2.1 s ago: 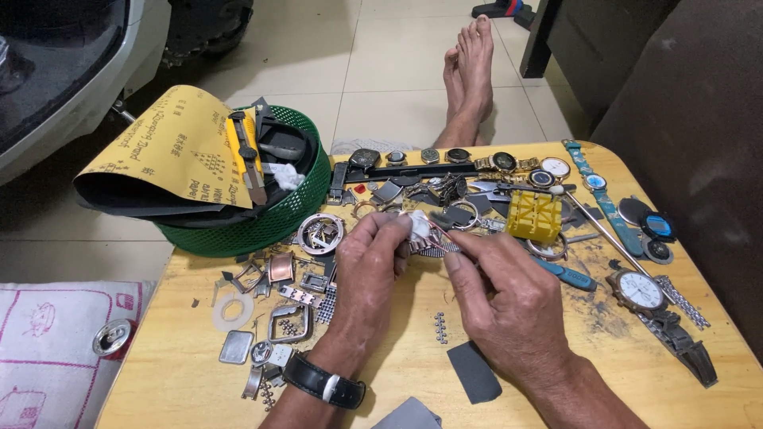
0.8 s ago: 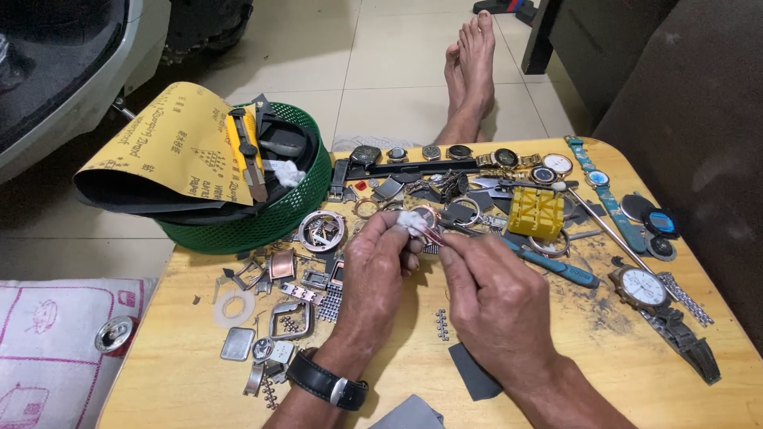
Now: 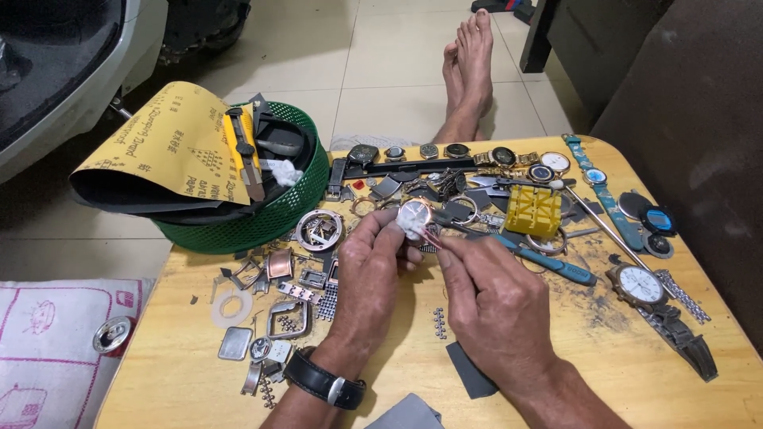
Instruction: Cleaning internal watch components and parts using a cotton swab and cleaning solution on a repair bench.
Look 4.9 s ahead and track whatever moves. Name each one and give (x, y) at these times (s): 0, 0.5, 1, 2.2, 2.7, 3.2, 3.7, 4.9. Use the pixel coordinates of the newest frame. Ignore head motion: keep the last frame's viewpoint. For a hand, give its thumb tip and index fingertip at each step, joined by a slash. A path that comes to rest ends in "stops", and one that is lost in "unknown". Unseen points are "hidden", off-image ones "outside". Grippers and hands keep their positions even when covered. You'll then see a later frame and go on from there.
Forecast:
red tweezers with cotton wad: (420, 229) (429, 220) (420, 226) (434, 214) (416, 227) (429, 221) stops
left hand: (399, 227)/(415, 216) (408, 232)/(422, 221) (405, 231)/(417, 220) (402, 229)/(410, 211) (404, 232)/(419, 211) (411, 236)/(417, 215) (407, 233)/(415, 207) (422, 243)/(429, 230)
right hand: (447, 259)/(438, 239) (455, 242)/(446, 226) (448, 254)/(442, 234) (457, 241)/(454, 226) (442, 253)/(436, 235) (454, 249)/(451, 232) (455, 246)/(451, 234) (455, 244)/(451, 226)

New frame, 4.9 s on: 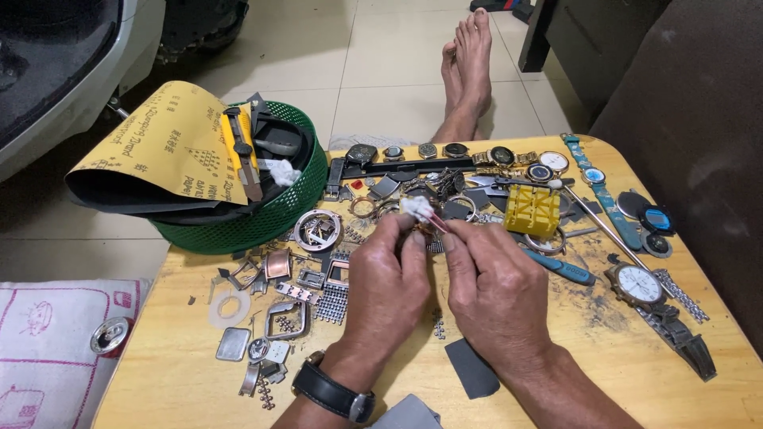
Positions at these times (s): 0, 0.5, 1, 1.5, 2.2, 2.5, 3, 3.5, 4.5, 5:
red tweezers with cotton wad: (427, 214) (430, 220) (429, 218) (416, 235) (421, 238) (432, 221) (422, 233) (435, 228) (428, 232) (427, 239)
left hand: (420, 241)/(427, 228) (417, 243)/(404, 223) (411, 234)/(404, 198) (393, 216)/(404, 210) (407, 222)/(414, 213) (389, 214)/(405, 212) (397, 222)/(410, 214) (398, 226)/(412, 213) (411, 225)/(407, 213) (410, 230)/(411, 216)
right hand: (454, 242)/(449, 224) (459, 246)/(452, 230) (456, 246)/(451, 230) (439, 261)/(431, 241) (446, 261)/(439, 234) (462, 246)/(453, 232) (452, 260)/(445, 231) (463, 250)/(454, 235) (457, 255)/(448, 233) (454, 261)/(447, 234)

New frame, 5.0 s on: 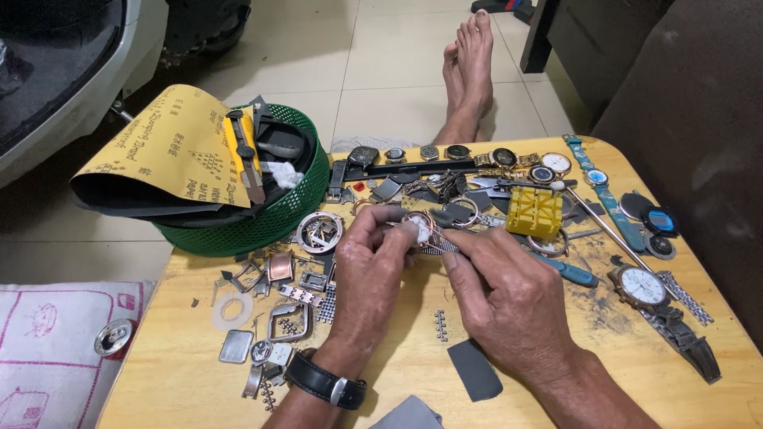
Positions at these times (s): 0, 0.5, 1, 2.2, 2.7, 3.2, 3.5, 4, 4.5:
rose-gold watch case: (418, 226) (428, 222) (420, 212) (427, 217) (416, 213) (423, 220) (427, 218) (420, 211) (430, 221)
red tweezers with cotton wad: (427, 240) (442, 219) (444, 222) (443, 216) (427, 225) (427, 230) (439, 219) stops
left hand: (410, 230)/(411, 217) (421, 239)/(425, 215) (411, 235)/(405, 205) (418, 239)/(415, 212) (401, 220)/(410, 208) (406, 223)/(415, 215) (420, 235)/(427, 213) (408, 230)/(402, 205) (424, 241)/(426, 215)
right hand: (455, 261)/(447, 234) (468, 240)/(466, 224) (470, 240)/(466, 226) (468, 239)/(464, 221) (451, 247)/(443, 230) (451, 253)/(440, 234) (463, 242)/(458, 224) stops

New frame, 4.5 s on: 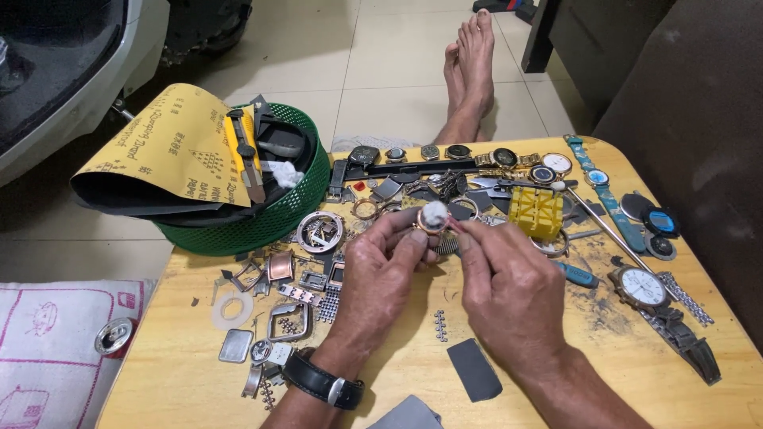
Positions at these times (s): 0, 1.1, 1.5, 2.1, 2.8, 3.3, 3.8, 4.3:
rose-gold watch case: (432, 220) (415, 216) (421, 213) (420, 216) (438, 219) (430, 217) (435, 216) (417, 209)
red tweezers with cotton wad: (444, 217) (438, 223) (452, 212) (452, 210) (458, 206) (457, 207) (435, 223) (421, 232)
left hand: (426, 241)/(428, 215) (403, 224)/(415, 209) (405, 227)/(415, 219) (401, 223)/(411, 223) (434, 245)/(433, 222) (423, 236)/(421, 216) (425, 237)/(428, 221) (401, 215)/(409, 212)
right hand: (465, 241)/(462, 224) (461, 248)/(458, 231) (472, 239)/(468, 221) (471, 236)/(468, 217) (477, 230)/(475, 216) (477, 233)/(473, 216) (462, 245)/(455, 228) (457, 258)/(450, 235)

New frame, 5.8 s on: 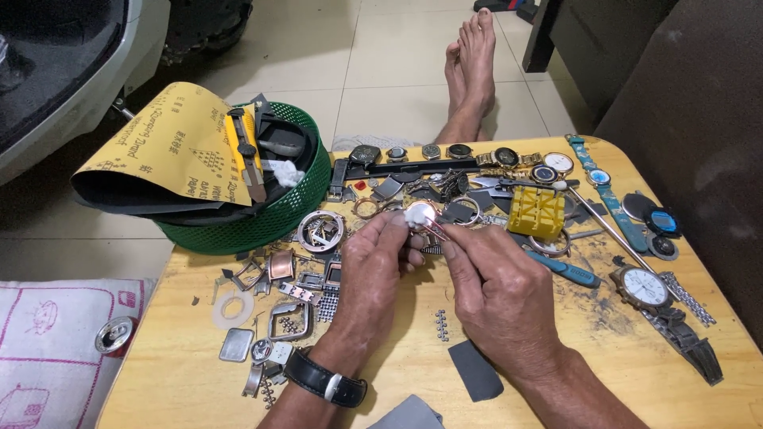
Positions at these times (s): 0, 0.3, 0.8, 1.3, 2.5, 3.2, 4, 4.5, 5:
red tweezers with cotton wad: (424, 224) (439, 218) (428, 226) (431, 231) (446, 209) (433, 212) (426, 225) (453, 210) (458, 203)
left hand: (402, 223)/(422, 223) (404, 223)/(421, 221) (402, 222)/(424, 222) (416, 221)/(420, 219) (404, 226)/(421, 216) (420, 231)/(433, 216) (412, 228)/(428, 218) (405, 224)/(415, 207) (405, 225)/(416, 208)
right hand: (450, 251)/(441, 228) (465, 244)/(458, 226) (457, 253)/(446, 234) (455, 253)/(446, 233) (471, 236)/(467, 221) (460, 234)/(453, 218) (452, 250)/(448, 229) (477, 236)/(475, 220) (480, 227)/(476, 214)

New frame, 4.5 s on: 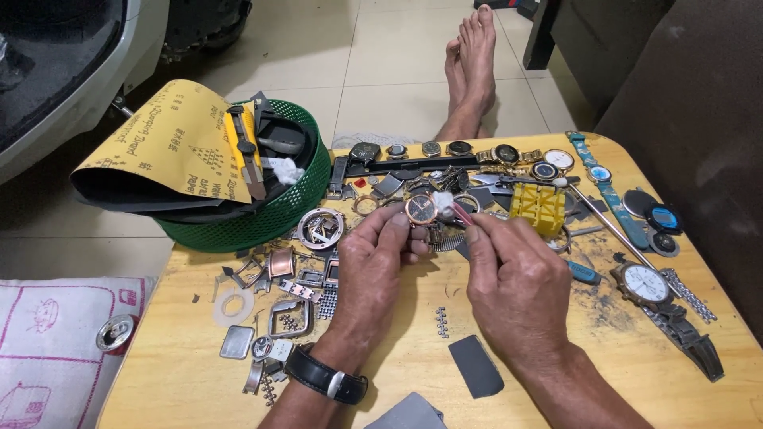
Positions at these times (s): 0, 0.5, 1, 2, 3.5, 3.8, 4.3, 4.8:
red tweezers with cotton wad: (452, 207) (456, 201) (445, 202) (435, 220) (436, 215) (424, 219) (426, 224) (430, 234)
left hand: (403, 222)/(414, 205) (404, 223)/(414, 205) (410, 227)/(423, 210) (406, 221)/(422, 217) (397, 220)/(411, 208) (401, 218)/(414, 211) (401, 210)/(417, 220) (414, 218)/(422, 221)
right hand: (476, 234)/(474, 217) (479, 224)/(475, 212) (469, 231)/(464, 215) (459, 242)/(454, 226) (461, 242)/(456, 227) (450, 244)/(443, 224) (452, 248)/(445, 230) (455, 253)/(447, 226)

